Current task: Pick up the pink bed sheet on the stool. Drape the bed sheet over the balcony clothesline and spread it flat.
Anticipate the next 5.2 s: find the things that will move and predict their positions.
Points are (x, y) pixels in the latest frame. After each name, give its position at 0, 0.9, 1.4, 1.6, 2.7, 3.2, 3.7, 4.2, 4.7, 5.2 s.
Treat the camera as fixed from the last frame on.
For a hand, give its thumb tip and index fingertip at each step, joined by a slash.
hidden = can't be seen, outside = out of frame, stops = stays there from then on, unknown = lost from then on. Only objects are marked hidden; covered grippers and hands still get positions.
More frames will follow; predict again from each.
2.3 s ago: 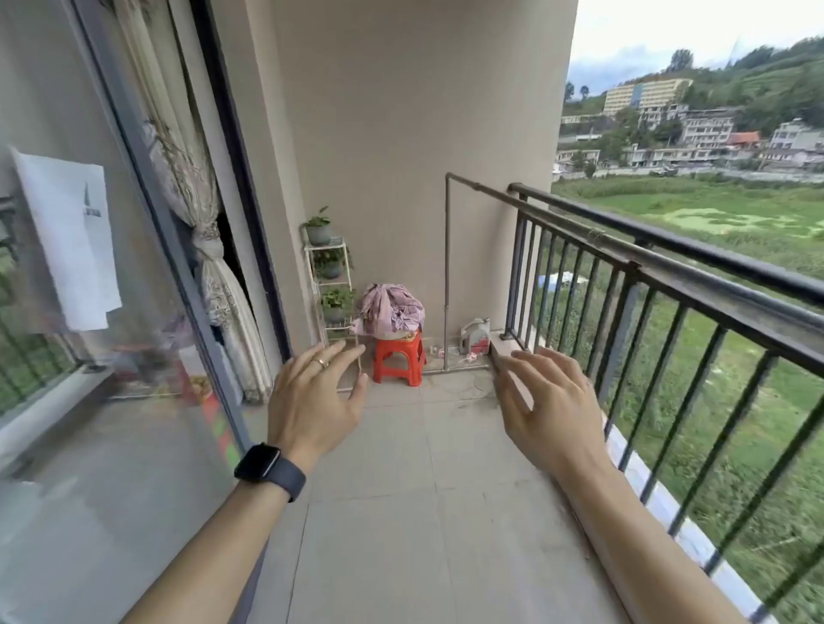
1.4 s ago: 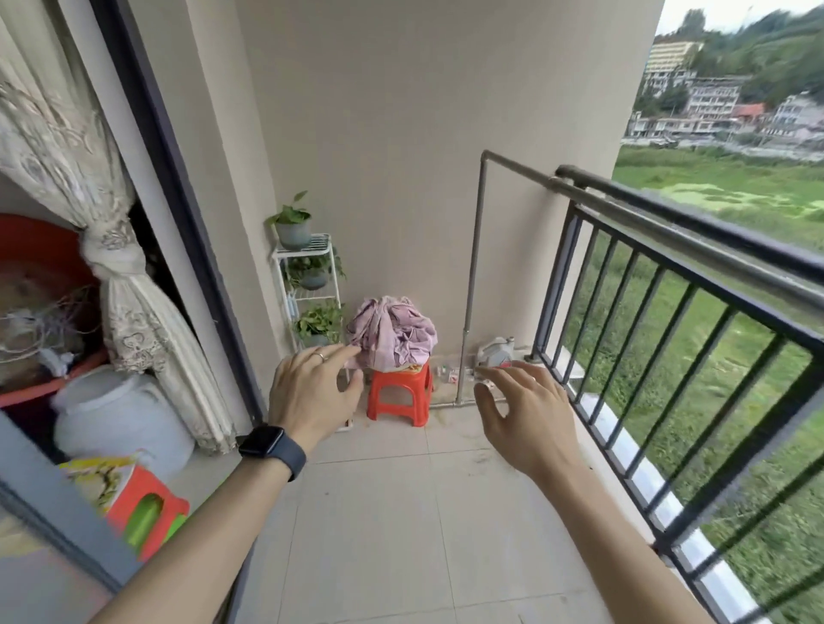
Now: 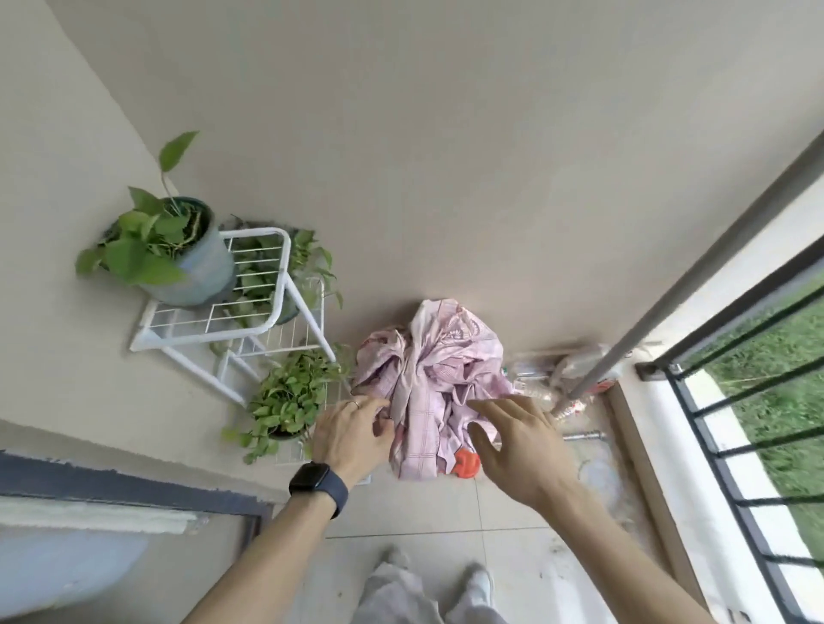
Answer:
pink patterned bed sheet: (431, 380) (426, 381) (454, 254) (494, 115) outside outside outside outside outside outside
left hand: (389, 421)/(389, 404) (408, 371)/(388, 335) (454, 138)/(485, 110) outside outside unknown
right hand: (476, 427)/(469, 409) (434, 357)/(414, 334) (495, 144)/(505, 126) outside outside unknown

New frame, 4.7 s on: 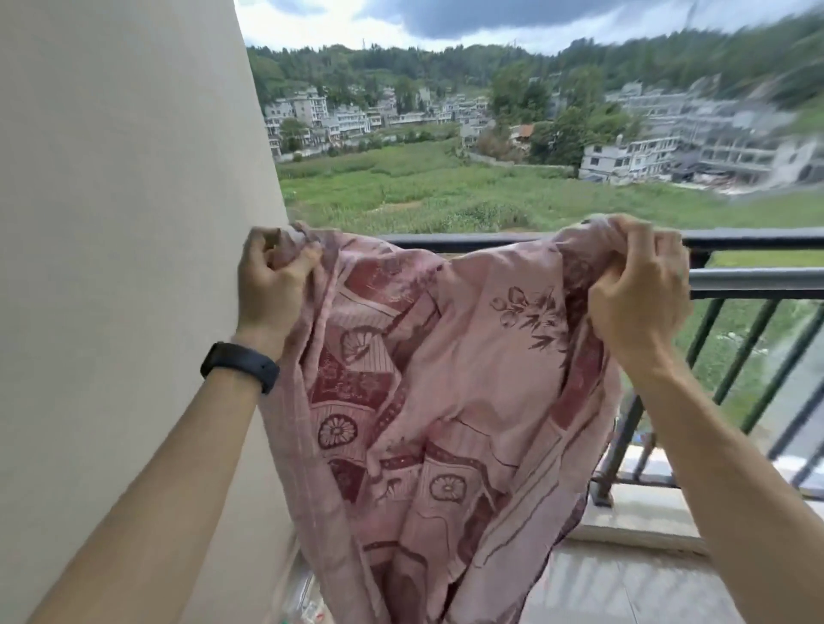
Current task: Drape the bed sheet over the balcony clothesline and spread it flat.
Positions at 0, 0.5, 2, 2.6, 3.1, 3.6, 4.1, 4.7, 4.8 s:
pink patterned bed sheet: (444, 412) (481, 438) (473, 412) (474, 402) (479, 426) (452, 423) (448, 431) (447, 414) (457, 405)
left hand: (318, 241)/(300, 243) (313, 288)/(324, 284) (287, 338)/(269, 337) (278, 290)/(247, 285) (300, 283)/(302, 294) (248, 299)/(250, 306) (184, 331)/(190, 335) (318, 305)/(316, 275) (310, 307)/(311, 277)
right hand: (625, 268)/(622, 223) (412, 299)/(430, 257) (461, 331)/(469, 269) (449, 295)/(451, 268) (364, 294)/(365, 269) (346, 295)/(341, 265) (336, 329)/(339, 293) (381, 310)/(387, 269) (429, 282)/(449, 245)

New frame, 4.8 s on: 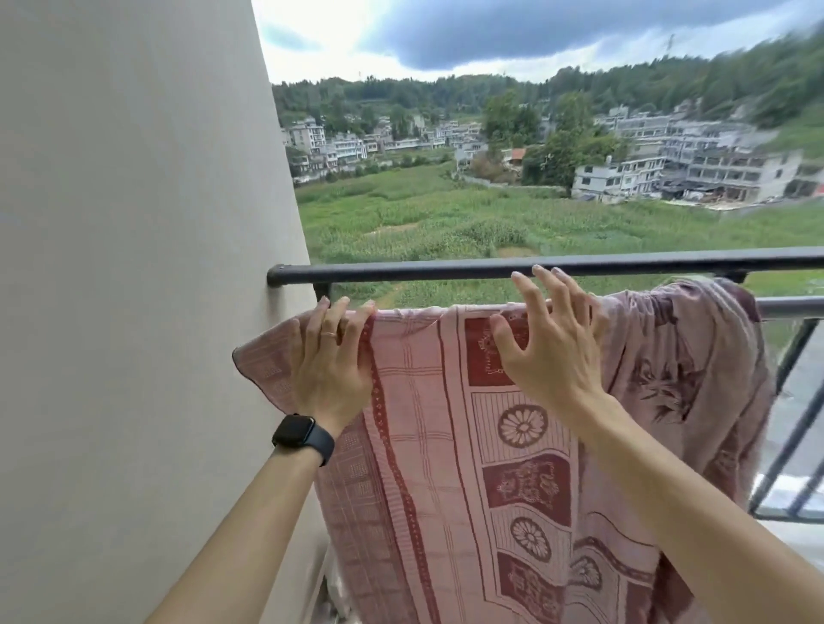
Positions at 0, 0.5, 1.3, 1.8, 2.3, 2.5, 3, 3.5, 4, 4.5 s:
pink patterned bed sheet: (534, 450) (545, 447) (679, 463) (710, 473) (681, 468) (700, 469) (675, 451) (613, 428) (597, 446) (609, 448)
left hand: (365, 345)/(364, 313) (551, 338)/(532, 298) (593, 345)/(591, 296) (609, 352)/(581, 297) (561, 416)/(565, 350) (557, 409)/(573, 361) (456, 335)/(426, 312) (292, 335)/(255, 322) (330, 325)/(324, 304) (424, 342)/(415, 312)
right hand: (496, 318)/(514, 278) (718, 335)/(752, 317) outside outside outside/(807, 356) (803, 394)/(795, 366) (741, 310)/(727, 292) (470, 316)/(477, 288) (567, 327)/(575, 299) (577, 333)/(572, 293)

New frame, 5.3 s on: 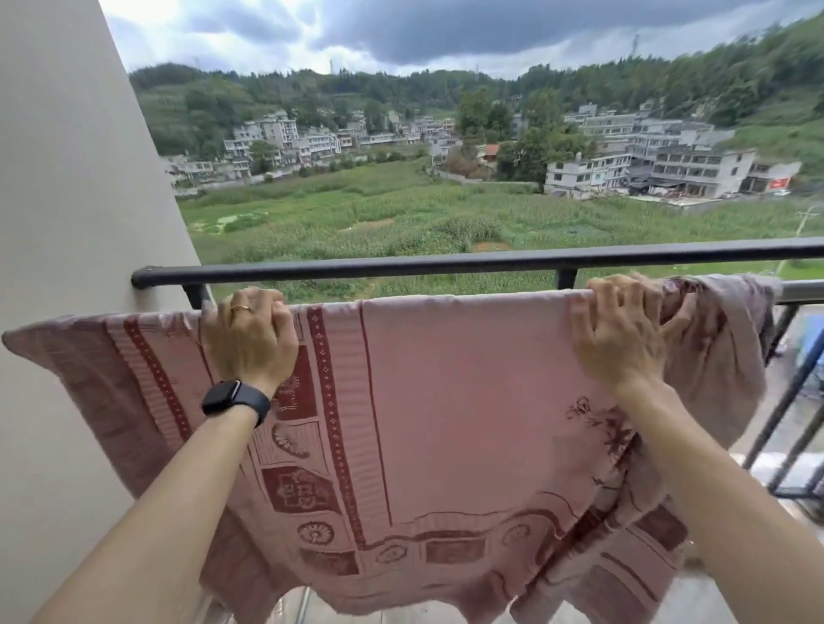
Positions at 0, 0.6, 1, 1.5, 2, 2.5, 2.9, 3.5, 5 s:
pink patterned bed sheet: (431, 444) (477, 431) (487, 410) (650, 417) (672, 415) (731, 390) outside outside outside
left hand: (275, 305)/(275, 308) (412, 309)/(403, 300) (615, 290)/(593, 282) (616, 284)/(589, 292) (700, 307)/(685, 285) outside/(817, 275) outside/(787, 286) outside outside
right hand: (580, 293)/(585, 298) (619, 325)/(619, 288) (725, 284)/(720, 284) outside outside outside outside outside outside

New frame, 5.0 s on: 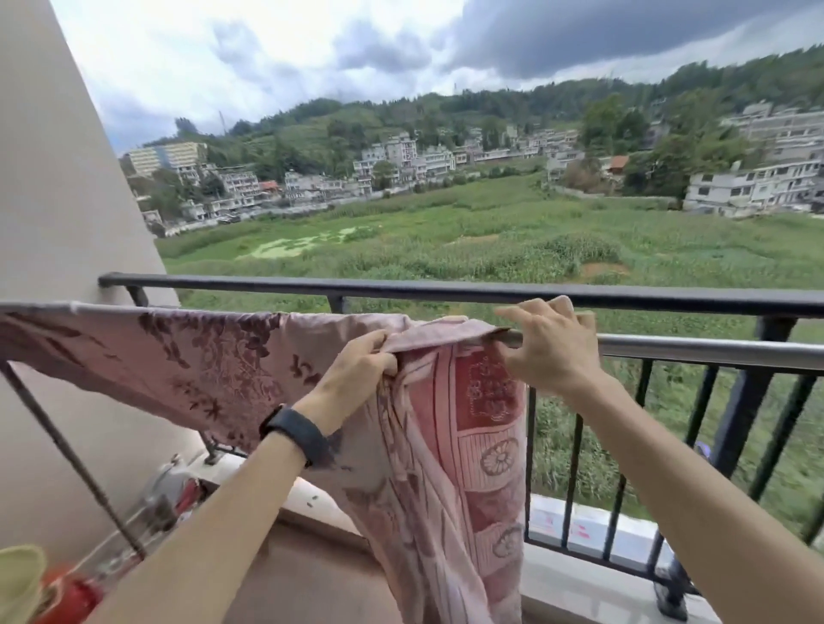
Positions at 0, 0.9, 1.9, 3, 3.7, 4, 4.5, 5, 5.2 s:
pink patterned bed sheet: (322, 399) (218, 352) (182, 366) (136, 373) (164, 356) (171, 369) (201, 393) (331, 416) (371, 441)
left hand: (394, 368)/(398, 364) (157, 279)/(154, 261) (185, 313)/(188, 309) (149, 295)/(141, 294) (194, 265)/(185, 271) (211, 294)/(203, 294) (273, 268)/(272, 265) (571, 337)/(560, 333) (588, 388)/(576, 385)
right hand: (489, 339)/(499, 308) (315, 228)/(311, 222) (238, 285)/(245, 287) (181, 284)/(192, 286) (204, 301)/(226, 282) (254, 300)/(246, 290) (331, 262)/(329, 269) (554, 315)/(549, 319) (585, 358)/(571, 358)

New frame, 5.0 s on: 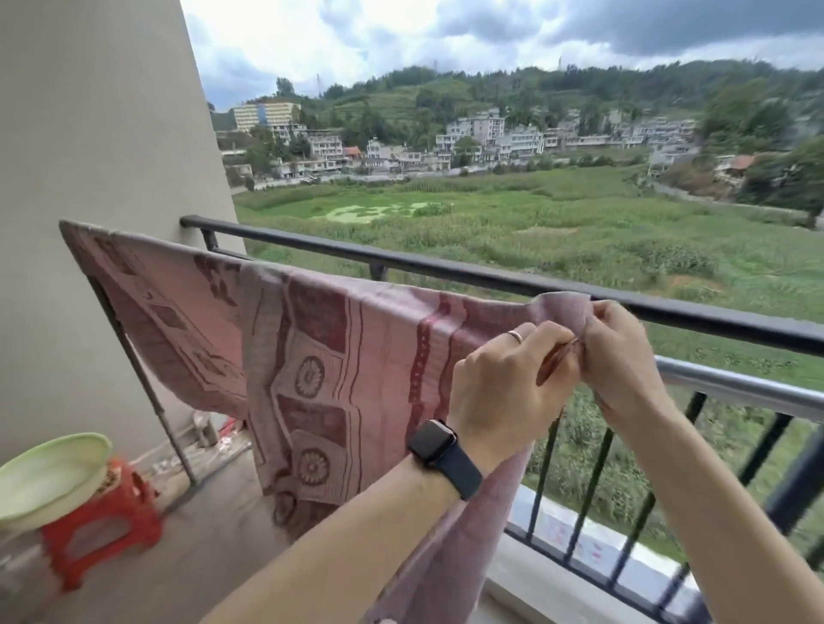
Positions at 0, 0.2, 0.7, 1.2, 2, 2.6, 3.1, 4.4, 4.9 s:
pink patterned bed sheet: (309, 380) (339, 412) (393, 420) (424, 446) (750, 586) outside outside outside outside
left hand: (575, 346)/(567, 340) (589, 408)/(578, 401) (685, 355)/(695, 329) (690, 351)/(701, 364) outside outside outside outside outside
right hand: (573, 319)/(566, 323) (595, 374)/(579, 370) (688, 409)/(710, 401) (681, 453)/(700, 433) outside outside outside outside outside

